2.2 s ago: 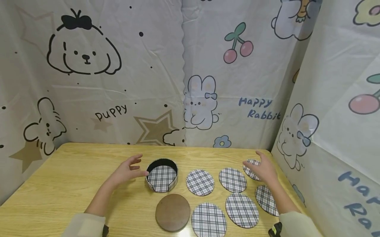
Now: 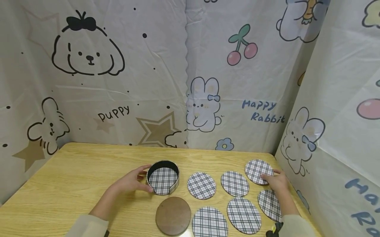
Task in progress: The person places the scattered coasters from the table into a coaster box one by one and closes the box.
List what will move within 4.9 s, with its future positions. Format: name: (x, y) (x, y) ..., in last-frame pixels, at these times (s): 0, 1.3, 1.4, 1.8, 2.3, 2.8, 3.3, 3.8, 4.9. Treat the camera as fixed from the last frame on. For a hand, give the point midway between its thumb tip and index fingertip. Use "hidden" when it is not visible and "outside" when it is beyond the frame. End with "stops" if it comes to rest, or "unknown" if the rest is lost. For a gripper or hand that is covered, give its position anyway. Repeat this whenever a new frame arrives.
round plaid coaster: (259, 171) (251, 166) (249, 166) (239, 166) (224, 165) (209, 166) (194, 169) (180, 171) (162, 175)
right hand: (266, 171) (258, 163) (256, 162) (246, 161) (232, 159) (217, 159) (202, 161) (189, 163) (171, 166)

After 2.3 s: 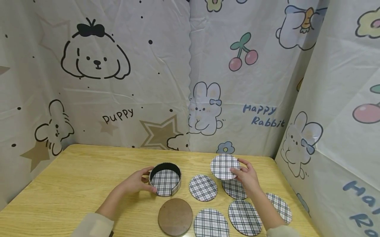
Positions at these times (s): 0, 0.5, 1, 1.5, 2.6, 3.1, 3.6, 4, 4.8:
round plaid coaster: (226, 167) (211, 167) (196, 170) (183, 172) (165, 176) (164, 177) (163, 177) stops
right hand: (233, 161) (219, 161) (204, 163) (191, 164) (173, 167) (172, 168) (172, 168) (172, 170) (175, 172)

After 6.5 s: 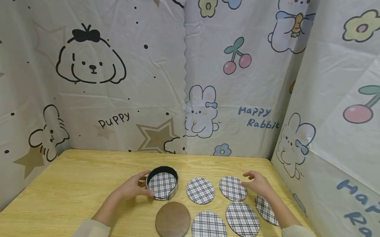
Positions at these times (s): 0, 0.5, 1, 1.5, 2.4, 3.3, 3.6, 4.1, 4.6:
round plaid coaster: (268, 211) (268, 211) (268, 211) (272, 210) (272, 213) (271, 207) (270, 202) (264, 195) (255, 191)
right hand: (240, 178) (260, 188) (265, 194) (266, 197) (269, 200) (266, 191) (266, 187) (261, 181) (255, 177)

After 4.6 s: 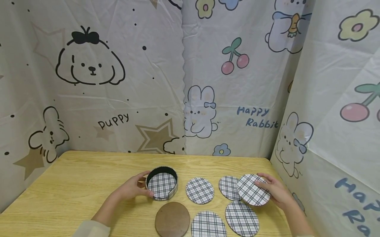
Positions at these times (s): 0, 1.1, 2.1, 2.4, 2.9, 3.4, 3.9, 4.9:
round plaid coaster: (254, 190) (231, 183) (211, 178) (205, 179) (195, 179) (185, 179) (177, 178) (162, 178)
right hand: (254, 176) (234, 170) (216, 166) (210, 166) (200, 166) (191, 166) (185, 166) (172, 166)

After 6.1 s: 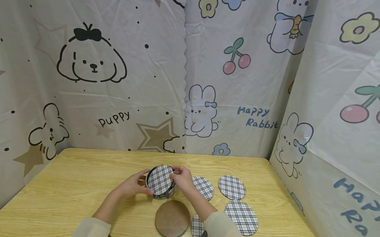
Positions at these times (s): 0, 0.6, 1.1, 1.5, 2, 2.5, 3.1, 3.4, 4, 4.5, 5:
right hand: (171, 169) (171, 171) (171, 173) (177, 171) (203, 170) (230, 172) (240, 177) (240, 179) stops

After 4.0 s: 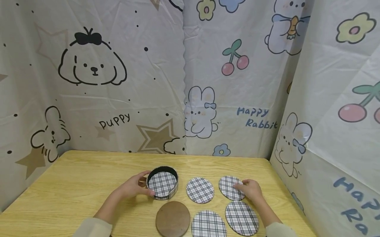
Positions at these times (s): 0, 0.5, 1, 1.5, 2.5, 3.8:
round plaid coaster: (232, 188) (232, 188) (232, 187) (231, 183) (218, 177) (191, 174)
right hand: (238, 182) (238, 181) (238, 179) (237, 174) (223, 167) (198, 163)

